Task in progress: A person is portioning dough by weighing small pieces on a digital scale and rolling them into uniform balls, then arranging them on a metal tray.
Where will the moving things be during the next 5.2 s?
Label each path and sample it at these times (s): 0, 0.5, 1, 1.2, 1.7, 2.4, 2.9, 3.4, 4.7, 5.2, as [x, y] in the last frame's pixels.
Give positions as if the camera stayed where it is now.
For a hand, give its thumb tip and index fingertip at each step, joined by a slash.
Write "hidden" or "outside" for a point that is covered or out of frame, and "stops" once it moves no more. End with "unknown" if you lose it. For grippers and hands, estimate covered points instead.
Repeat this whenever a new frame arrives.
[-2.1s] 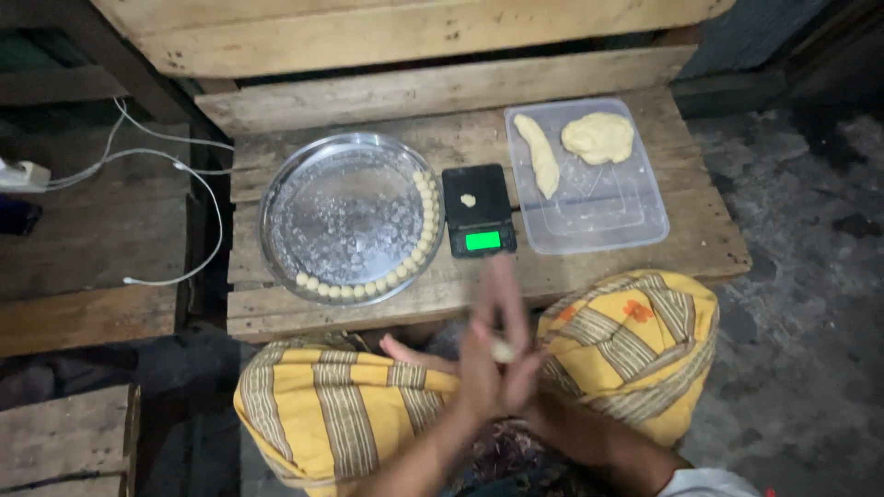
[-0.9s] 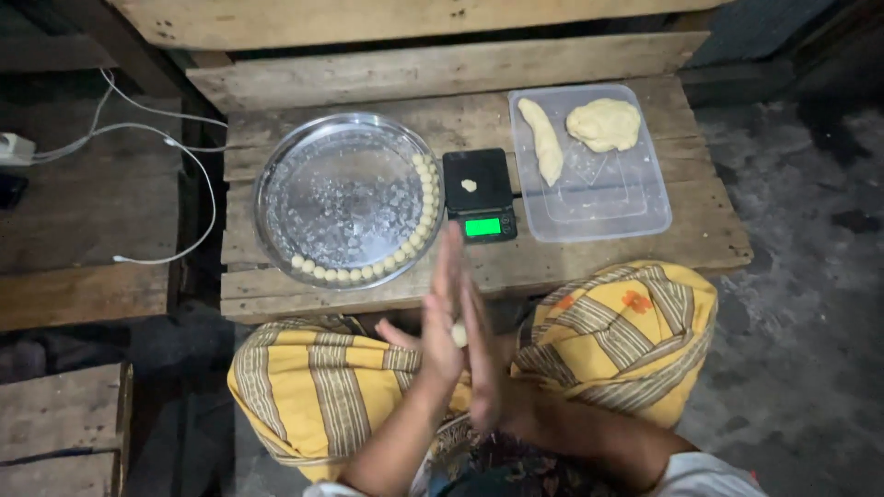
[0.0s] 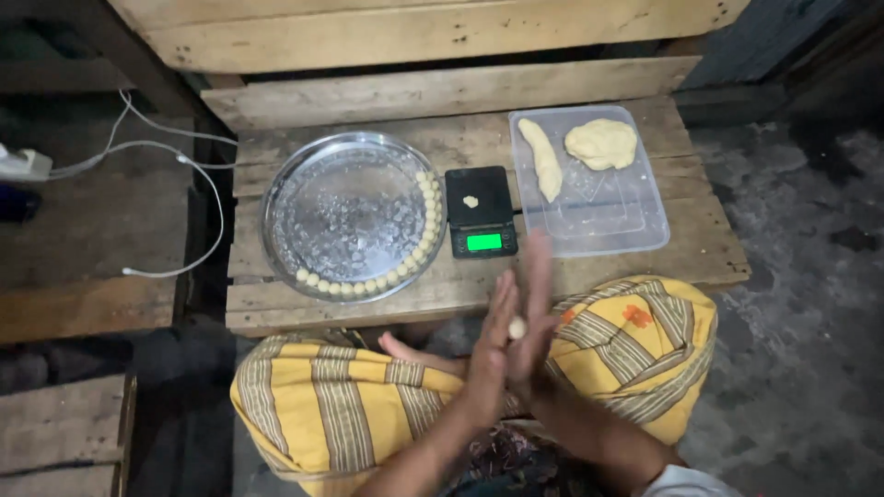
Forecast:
short dough roll: [517, 329] [472, 337] [453, 315] [450, 300] [432, 302] [421, 307] [419, 310] [409, 319] [377, 322] [435, 314]
left hand: [487, 329]/[504, 256] [469, 336]/[476, 272] [423, 276]/[426, 290] [424, 272]/[419, 265] [426, 276]/[434, 294] [423, 279]/[425, 299] [414, 276]/[424, 304] [390, 280]/[395, 296] [374, 297]/[377, 306] [444, 310]/[432, 307]
right hand: [530, 336]/[521, 262] [495, 360]/[479, 281] [451, 331]/[470, 281] [463, 324]/[467, 292] [452, 329]/[452, 307] [449, 331]/[446, 318] [450, 331]/[446, 322] [457, 347]/[455, 342] [465, 236]/[465, 242] [468, 326]/[467, 308]

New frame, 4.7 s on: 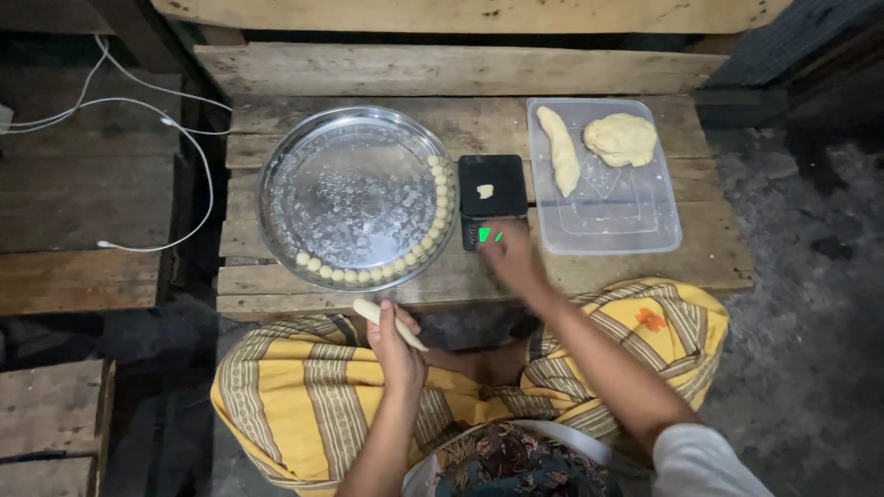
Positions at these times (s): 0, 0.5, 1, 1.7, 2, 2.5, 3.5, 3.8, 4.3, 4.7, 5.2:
short dough roll: [389, 324] [454, 319] [459, 321] [451, 322] [429, 311] [410, 309] [443, 315] [441, 315] [467, 319] [565, 258] [567, 218]
left hand: [386, 298]/[389, 307] [465, 316]/[451, 312] [489, 336]/[455, 309] [478, 334]/[451, 307] [453, 319]/[426, 297] [436, 314]/[409, 299] [470, 325]/[445, 306] [467, 325]/[442, 304] [496, 339]/[471, 317] [506, 354]/[489, 310] [492, 348]/[483, 319]
right hand: [486, 236]/[485, 242] [486, 331]/[485, 313] [489, 334]/[491, 317] [489, 338]/[487, 334] [500, 331]/[499, 333] [513, 195]/[510, 200] [480, 331]/[475, 316] [478, 334]/[476, 321] [478, 325]/[472, 312] [556, 254]/[554, 255] [555, 229]/[573, 214]

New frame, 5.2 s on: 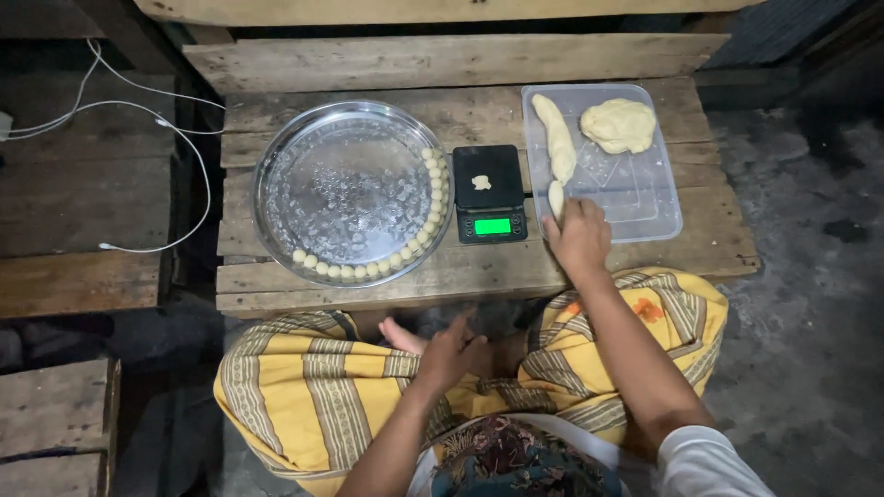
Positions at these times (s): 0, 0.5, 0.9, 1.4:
small dough piece: [481, 182] [474, 186] [447, 266] hidden
left hand: [484, 343]/[476, 314] [473, 340]/[465, 328] [417, 306]/[436, 295] [489, 316]/[494, 297]
right hand: [545, 223]/[563, 207] [472, 189]/[480, 183] [445, 271]/[451, 260] [492, 328]/[502, 279]

